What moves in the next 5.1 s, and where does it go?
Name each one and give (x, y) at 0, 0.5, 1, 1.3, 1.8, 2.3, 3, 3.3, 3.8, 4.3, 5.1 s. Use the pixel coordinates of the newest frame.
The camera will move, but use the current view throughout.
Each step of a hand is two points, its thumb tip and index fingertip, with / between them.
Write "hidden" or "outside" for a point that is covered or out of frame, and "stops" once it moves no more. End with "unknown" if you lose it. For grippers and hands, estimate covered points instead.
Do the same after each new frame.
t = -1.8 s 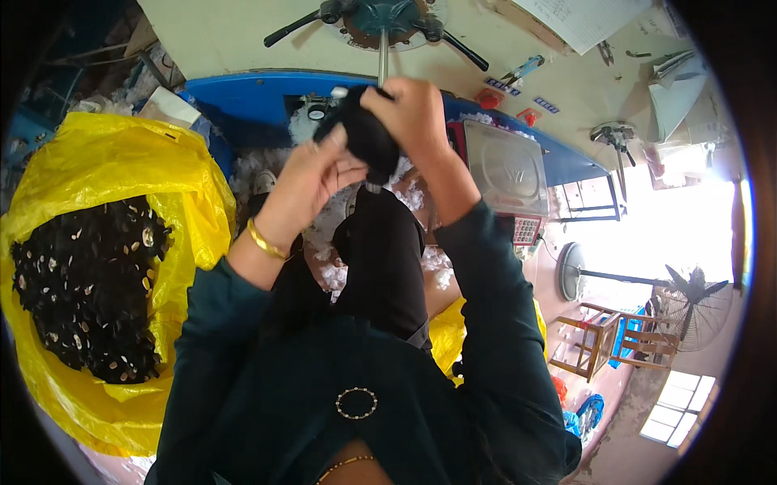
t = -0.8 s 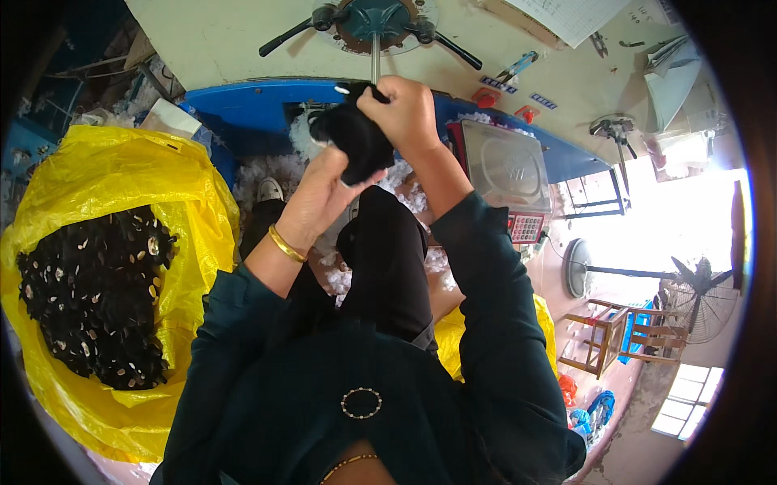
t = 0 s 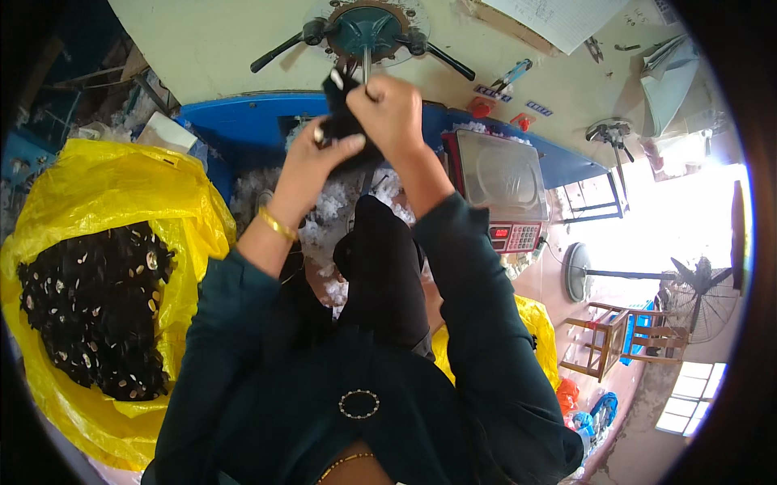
black plush toy: (348, 121) (378, 178) (383, 153) (401, 155) (380, 151) (356, 171) (501, 188) (475, 182) hidden hidden hidden
black plush toy: hidden hidden hidden hidden hidden hidden hidden hidden (145, 270) (236, 255) (347, 209)
left hand: (360, 146)/(348, 125) (335, 144)/(352, 147) (389, 165)/(375, 142) (382, 145)/(374, 133) (375, 168)/(360, 137) (351, 190)/(343, 158) (139, 251)/(136, 243) (166, 244)/(150, 231) (151, 278)/(140, 263) (214, 227)/(237, 217) (333, 166)/(355, 164)
right hand: (355, 99)/(373, 109) (376, 137)/(402, 151) (386, 176)/(378, 111) (393, 153)/(389, 106) (376, 177)/(376, 117) (358, 203)/(370, 144) (556, 198)/(554, 211) (469, 179)/(477, 182) (523, 306)/(533, 286) (272, 270)/(251, 254) (346, 216)/(372, 208)

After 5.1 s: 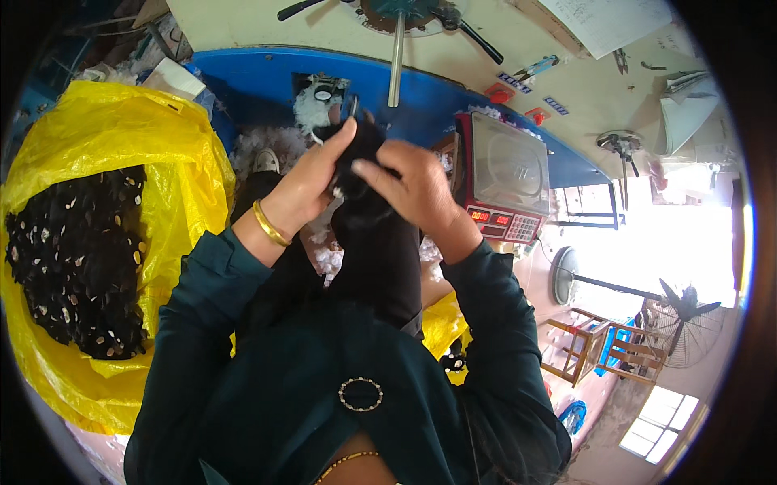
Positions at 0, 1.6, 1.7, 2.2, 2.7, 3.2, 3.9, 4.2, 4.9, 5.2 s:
black plush toy: (359, 167) (362, 95) (362, 84) (381, 110) (379, 86) (372, 80) (410, 117) (413, 119) (410, 129) (370, 107)
left hand: (351, 121)/(373, 124) (394, 119)/(380, 118) (390, 103)/(377, 107) (371, 116)/(371, 101) (388, 121)/(385, 99) (385, 114)/(380, 89) (398, 121)/(390, 100) (407, 123)/(393, 95) (405, 130)/(395, 102) (366, 126)/(362, 85)
right hand: (359, 174)/(386, 170) (387, 59)/(405, 75) (386, 50)/(403, 66) (389, 81)/(407, 97) (396, 69)/(403, 75) (395, 62)/(411, 78) (413, 133)/(410, 88) (402, 139)/(403, 81) (405, 140)/(404, 86) (364, 128)/(399, 74)

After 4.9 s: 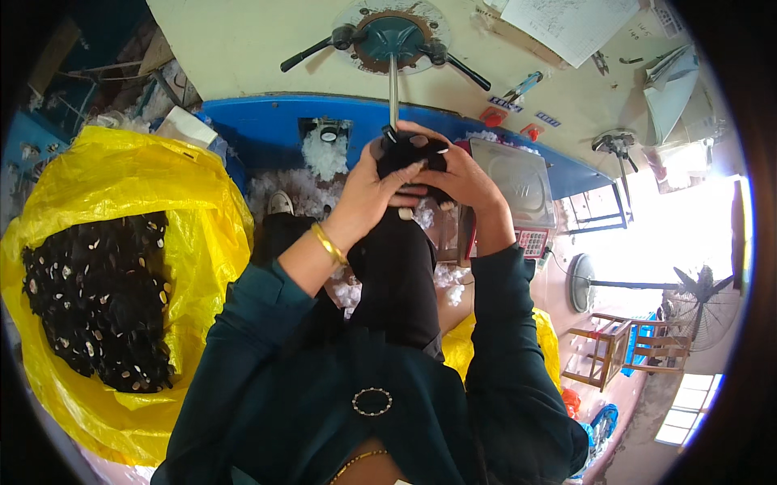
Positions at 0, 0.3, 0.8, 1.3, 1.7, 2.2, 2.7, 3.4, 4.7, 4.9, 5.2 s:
black plush toy: (413, 164) (374, 146) (499, 193) (509, 197) (439, 203) hidden hidden hidden hidden hidden hidden
black plush toy: hidden hidden hidden hidden hidden (151, 217) (155, 248) (251, 221) (346, 219) (365, 220) (379, 145)
left hand: (408, 166)/(396, 141) (372, 165)/(365, 127) (338, 201)/(341, 189) (251, 228)/(262, 220) (230, 243)/(236, 241) (161, 217)/(133, 209) (150, 265)/(139, 252) (230, 213)/(228, 207) (349, 187)/(369, 200) (362, 179)/(381, 190) (368, 136)/(377, 151)
right hand: (409, 176)/(402, 125) (371, 168)/(397, 115) (504, 178)/(509, 176) (562, 213)/(552, 225) (438, 204)/(441, 183) (517, 265)/(517, 248) (428, 226)/(421, 213) (293, 235)/(276, 227) (351, 231)/(362, 223) (368, 226)/(388, 217) (377, 104)/(394, 119)

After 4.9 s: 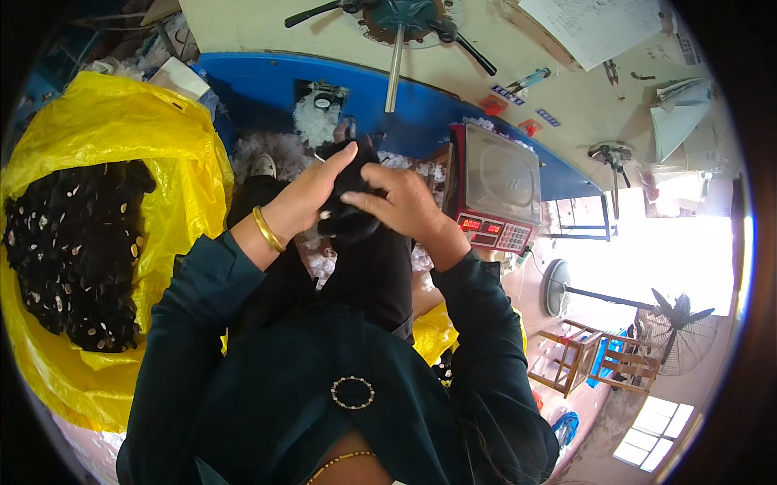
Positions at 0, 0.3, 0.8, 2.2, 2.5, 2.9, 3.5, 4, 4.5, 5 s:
black plush toy: (348, 186) (371, 111) (379, 88) (364, 130) (374, 92) (365, 103) (391, 160) (387, 142) (363, 145) (403, 121)
left hand: (351, 143)/(369, 157) (364, 99)/(370, 117) (393, 133)/(375, 119) (341, 119)/(358, 115) (385, 118)/(367, 108) (387, 124)/(377, 98) (364, 117)/(374, 119) (389, 147)/(380, 121) (368, 142)/(363, 122) (408, 84)/(401, 88)
right hand: (352, 191)/(373, 185) (378, 69)/(393, 87) (388, 43)/(401, 51) (383, 83)/(400, 96) (392, 69)/(402, 81) (391, 58)/(411, 76) (398, 101)/(421, 116) (388, 156)/(401, 84) (373, 159)/(400, 85) (415, 92)/(410, 87)

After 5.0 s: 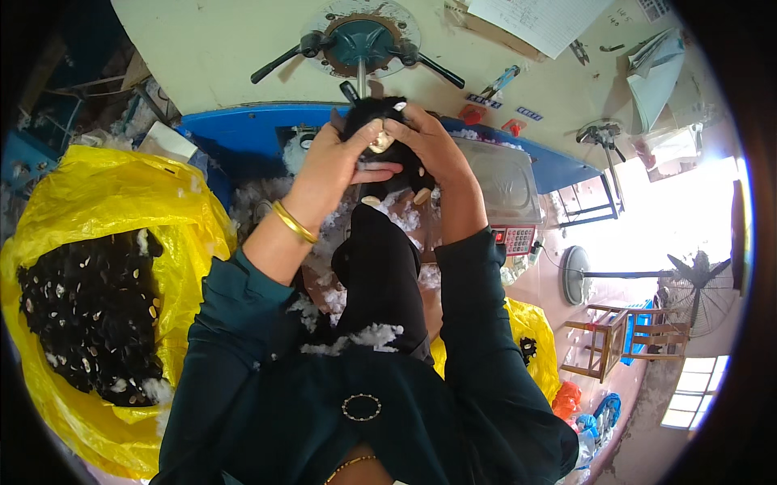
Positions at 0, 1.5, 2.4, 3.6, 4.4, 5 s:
black plush toy: (388, 148) (361, 166) (498, 194) hidden hidden hidden
black plush toy: hidden hidden hidden (175, 240) (305, 226) (319, 252)
left hand: (376, 122)/(372, 124) (348, 147)/(344, 145) (173, 253)/(178, 244) (166, 259)/(163, 242) (292, 213)/(294, 187) (299, 195)/(330, 198)
right hand: (386, 125)/(382, 120) (362, 145)/(373, 121) (554, 215)/(547, 223) (402, 248)/(394, 219) (312, 236)/(320, 218) (326, 262)/(346, 254)

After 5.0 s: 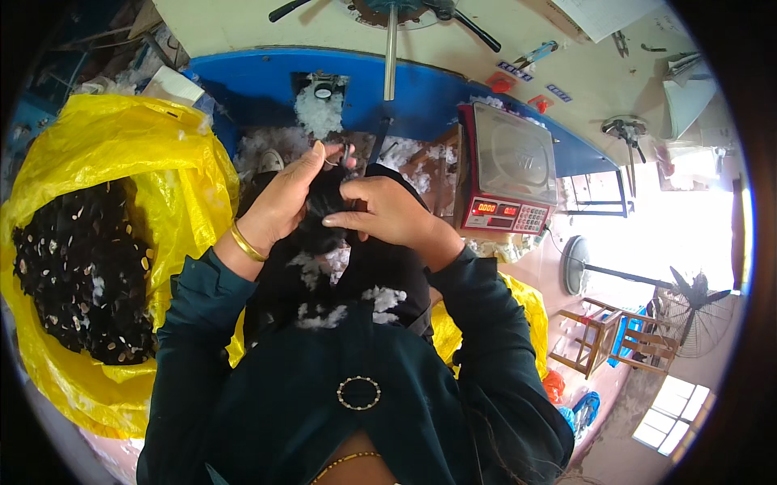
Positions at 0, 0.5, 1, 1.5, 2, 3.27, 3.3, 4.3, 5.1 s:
black plush toy: (328, 204) (380, 86) (377, 98) (365, 86) (358, 77) (378, 111) (379, 119) (426, 113) (371, 118)
left hand: (312, 140)/(345, 147) (376, 105)/(368, 107) (380, 135)/(367, 118) (393, 132)/(384, 119) (388, 92)/(388, 88) (349, 107)/(354, 93) (346, 99)/(355, 91) (408, 95)/(394, 90) (354, 124)/(351, 106)
right hand: (335, 215)/(358, 209) (378, 50)/(396, 56) (381, 57)/(400, 65) (381, 34)/(399, 47) (378, 41)/(395, 51) (385, 66)/(409, 82) (386, 70)/(410, 86) (444, 92)/(418, 64) (366, 128)/(396, 73)

